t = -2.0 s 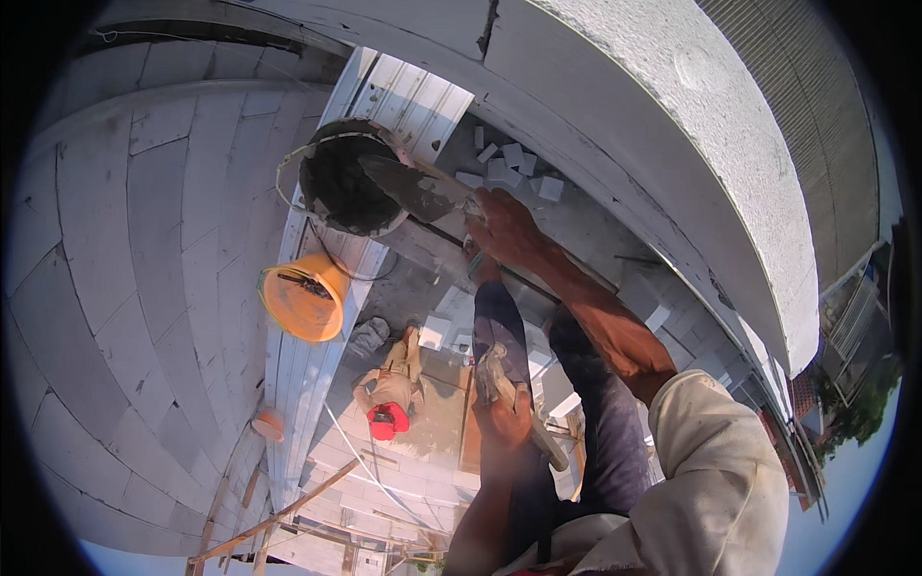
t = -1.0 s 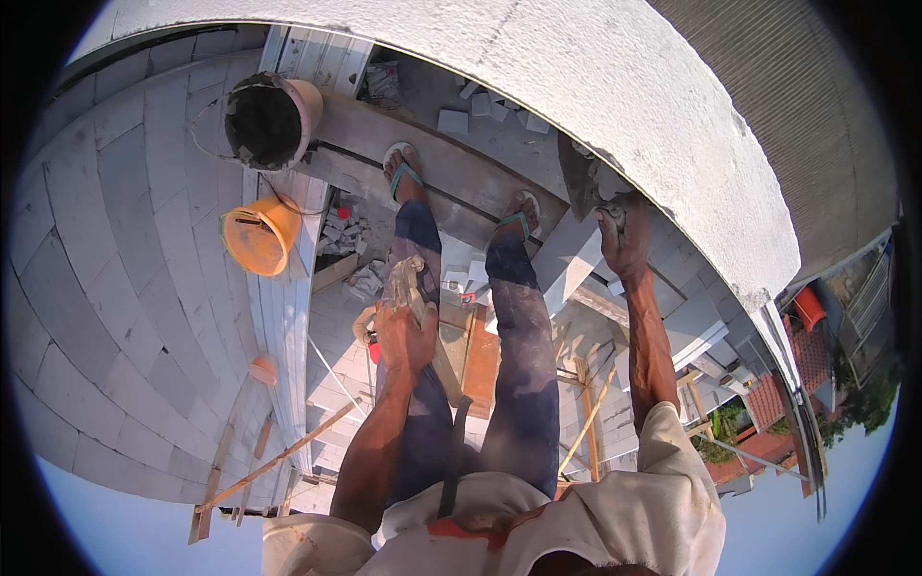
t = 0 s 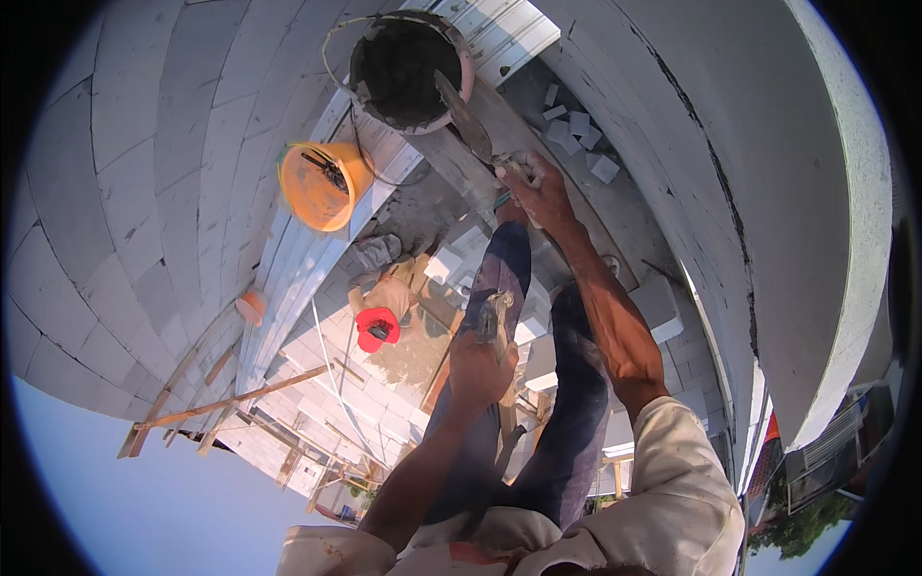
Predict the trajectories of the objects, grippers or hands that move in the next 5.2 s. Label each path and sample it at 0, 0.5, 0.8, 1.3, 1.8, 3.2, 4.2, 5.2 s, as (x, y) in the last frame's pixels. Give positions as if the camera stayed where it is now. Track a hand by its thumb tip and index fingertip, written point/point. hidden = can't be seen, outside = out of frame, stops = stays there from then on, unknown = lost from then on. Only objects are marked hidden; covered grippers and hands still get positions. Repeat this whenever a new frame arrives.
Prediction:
mortar-covered steel trowel: (475, 132) (618, 280) (732, 371) (695, 250) (839, 357) hidden (334, 31) (609, 360)
wooden-handled hammer: (500, 360) (488, 359) (491, 349) (488, 342) (468, 337) (503, 344) (506, 344) (364, 320)
pale bucket of dark mortar: (409, 72) (409, 72) (409, 72) (409, 72) (409, 72) (409, 72) (416, 70) (651, 350)
left hand: (515, 347)/(496, 339) (501, 337)/(479, 331) (500, 325)/(478, 326) (499, 322)/(483, 321) (484, 314)/(478, 319) (513, 323)/(496, 306) (511, 325)/(496, 333) (372, 275)/(370, 252)
right hand: (505, 171)/(512, 165) (626, 321)/(649, 309) (729, 413)/(736, 413) (705, 361)/(728, 344) (830, 418)/(841, 407) unknown

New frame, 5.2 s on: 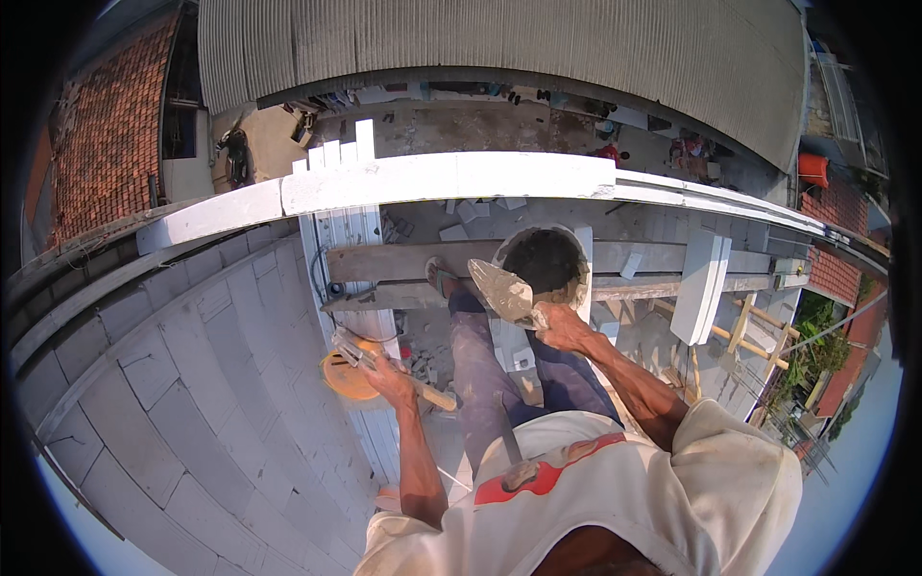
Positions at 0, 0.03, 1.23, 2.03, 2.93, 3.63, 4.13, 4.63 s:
mortar-covered steel trowel: (509, 294) (519, 293) (603, 436) (628, 459) (678, 333) (675, 299) (660, 279) (656, 282)
wooden-handled hammer: (392, 374) (383, 367) (436, 298) (489, 269) (551, 308) (567, 322) (551, 319) (566, 314)
pale bucket of dark mortar: (545, 265) (554, 265) (579, 397) (613, 402) (669, 298) (680, 280) stops
left hand: (376, 352)/(374, 349) (370, 347)/(365, 344) (427, 321)/(420, 319) (486, 291)/(468, 291) (557, 316)/(557, 307) (575, 329)/(563, 329) (557, 327)/(549, 327) (572, 324)/(563, 324)
right hand: (542, 331)/(539, 315) (549, 331)/(549, 315) (590, 434)/(589, 431) (630, 445)/(630, 440) (674, 322)/(671, 323) (670, 301)/(660, 308) (656, 285)/(653, 286) (654, 291)/(650, 295)

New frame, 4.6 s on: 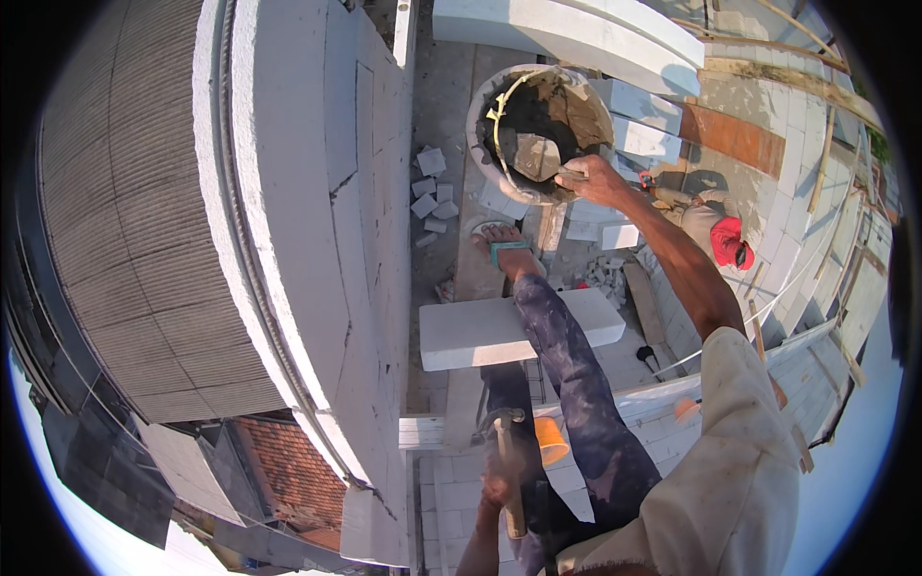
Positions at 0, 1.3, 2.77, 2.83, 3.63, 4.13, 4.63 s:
mortar-covered steel trowel: (542, 160) (357, 455) (398, 441) (394, 426) (493, 360) (573, 131) (547, 152)
wooden-handled hammer: (507, 464) (546, 451) (546, 450) (547, 450) (534, 449) (515, 465) (512, 462)
left hand: (520, 464)/(521, 460) (549, 450)/(545, 435) (551, 451)/(543, 436) (552, 450)/(545, 436) (540, 450)/(542, 445) (525, 466)/(525, 454) (522, 463)/(525, 460)
right hand: (556, 181)/(565, 176) (386, 446)/(359, 453) (441, 451)/(426, 438) (441, 444)/(427, 430) (538, 395)/(540, 372) (596, 151)/(600, 151) (567, 167)/(567, 163)

